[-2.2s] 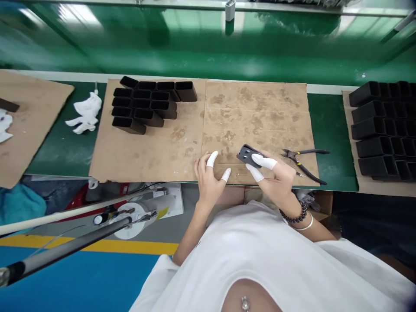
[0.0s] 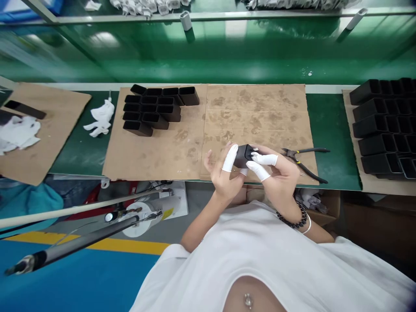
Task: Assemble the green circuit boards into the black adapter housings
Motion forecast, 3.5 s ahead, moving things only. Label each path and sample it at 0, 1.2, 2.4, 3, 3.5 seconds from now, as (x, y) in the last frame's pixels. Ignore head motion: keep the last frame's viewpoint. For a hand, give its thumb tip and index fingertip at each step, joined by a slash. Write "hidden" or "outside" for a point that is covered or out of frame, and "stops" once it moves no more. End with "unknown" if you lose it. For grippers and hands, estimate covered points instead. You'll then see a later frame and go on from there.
black adapter housing: (243, 156) (251, 186) (239, 169) (243, 154) (249, 55)
left hand: (243, 164)/(237, 148) (264, 170)/(240, 143) (217, 152)/(230, 155) (221, 157)/(234, 153) (236, 163)/(239, 162)
right hand: (246, 162)/(249, 162) (246, 161)/(239, 163) (247, 168)/(239, 166) (233, 152)/(221, 146) (244, 49)/(244, 44)

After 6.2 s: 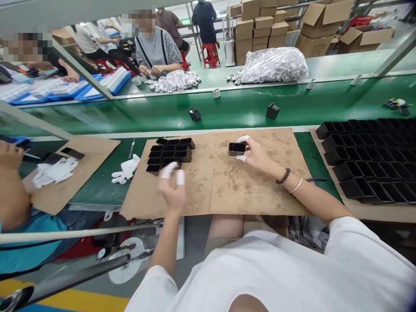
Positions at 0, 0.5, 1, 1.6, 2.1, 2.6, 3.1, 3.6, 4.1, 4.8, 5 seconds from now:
black adapter housing: (237, 149) (226, 182) (231, 186) (229, 189) (225, 188) (222, 188) (227, 183) (224, 178) (227, 174) (238, 183) (243, 180)
green circuit board with black plug cap: (396, 106) (396, 106) (396, 106) (396, 106) (337, 92) (292, 106) (265, 159) (221, 177) (246, 178) (258, 175) (263, 175)
black and yellow pliers: (315, 180) (315, 180) (291, 169) (291, 145) stops
right hand: (238, 157)/(237, 146) (275, 198)/(268, 169) (290, 171)/(289, 161) (292, 128)/(294, 121) (327, 101)/(330, 98) (294, 125)/(293, 122) (266, 157)/(272, 150) (253, 167)/(250, 151) (267, 176)/(261, 162) (271, 177)/(270, 168) (270, 181)/(277, 166)

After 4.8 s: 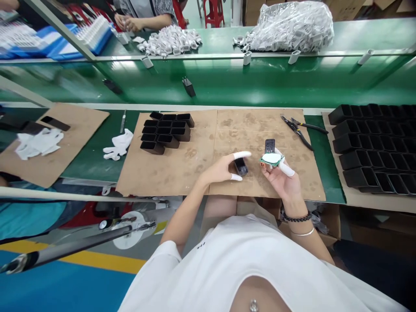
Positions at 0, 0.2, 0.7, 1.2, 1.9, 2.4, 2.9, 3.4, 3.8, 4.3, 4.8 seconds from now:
black adapter housing: (240, 166) (245, 163) (250, 164) (254, 171) (253, 170) (251, 171) (251, 172) (250, 171) (249, 172) (251, 183) (243, 171)
green circuit board with black plug cap: (271, 159) (275, 159) (263, 164) (268, 174) (265, 173) (262, 174) (261, 174) (260, 174) (258, 173) (251, 181) (248, 169)
left hand: (243, 179)/(248, 154) (250, 178)/(245, 151) (254, 176)/(252, 154) (253, 180)/(258, 158) (255, 180)/(259, 158) (251, 179)/(258, 159) (250, 180)/(257, 159) (248, 181)/(255, 160) (255, 185)/(251, 160) (257, 203)/(255, 171) (251, 182)/(244, 161)
right hand: (276, 162)/(276, 152) (275, 165)/(283, 150) (256, 176)/(282, 154) (258, 190)/(284, 163) (260, 186)/(286, 161) (258, 190)/(277, 164) (254, 195)/(279, 165) (254, 192)/(276, 164) (254, 195)/(270, 152) (266, 173)/(259, 154) (260, 163)/(248, 158)

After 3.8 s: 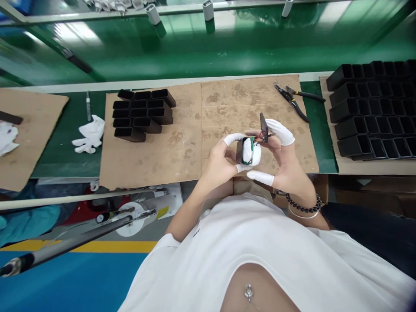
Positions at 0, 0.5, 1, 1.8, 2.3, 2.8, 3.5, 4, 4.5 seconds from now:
black adapter housing: (242, 151) (245, 162) (236, 151) (235, 149) (242, 143) (232, 158) (230, 155) (232, 150) (226, 153)
green circuit board with black plug cap: (250, 150) (244, 160) (242, 147) hidden hidden hidden hidden hidden hidden
left hand: (248, 165)/(244, 138) (252, 182)/(248, 150) (244, 162)/(236, 140) (229, 160)/(223, 149) (212, 158)/(205, 149) (243, 164)/(235, 147) (231, 159)/(232, 148) (230, 165)/(220, 142) (246, 165)/(223, 135)
right hand: (248, 175)/(263, 124) (259, 149)/(251, 127) (253, 140)/(239, 136) (237, 152)/(237, 143) (241, 149)/(240, 144) (239, 158)/(236, 156) (230, 161)/(225, 156) (230, 148)/(234, 147) (232, 151)/(229, 153)

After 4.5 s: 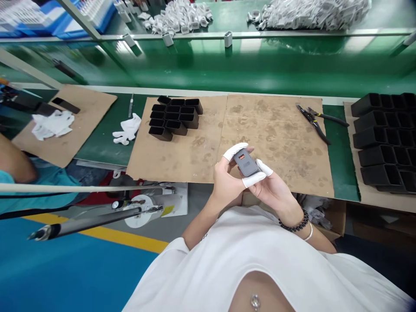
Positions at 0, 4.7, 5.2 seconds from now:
black adapter housing: (246, 163) (187, 64) (187, 64)

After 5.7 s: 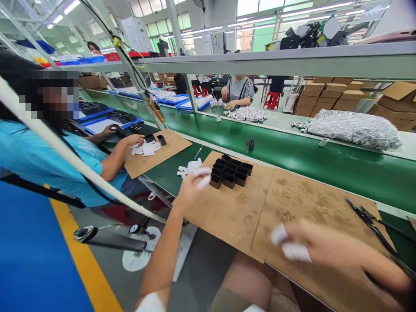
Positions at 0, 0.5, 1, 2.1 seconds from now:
left hand: (212, 181)/(212, 179) (220, 160)/(221, 159) (218, 164)/(220, 159) (219, 165)/(221, 159)

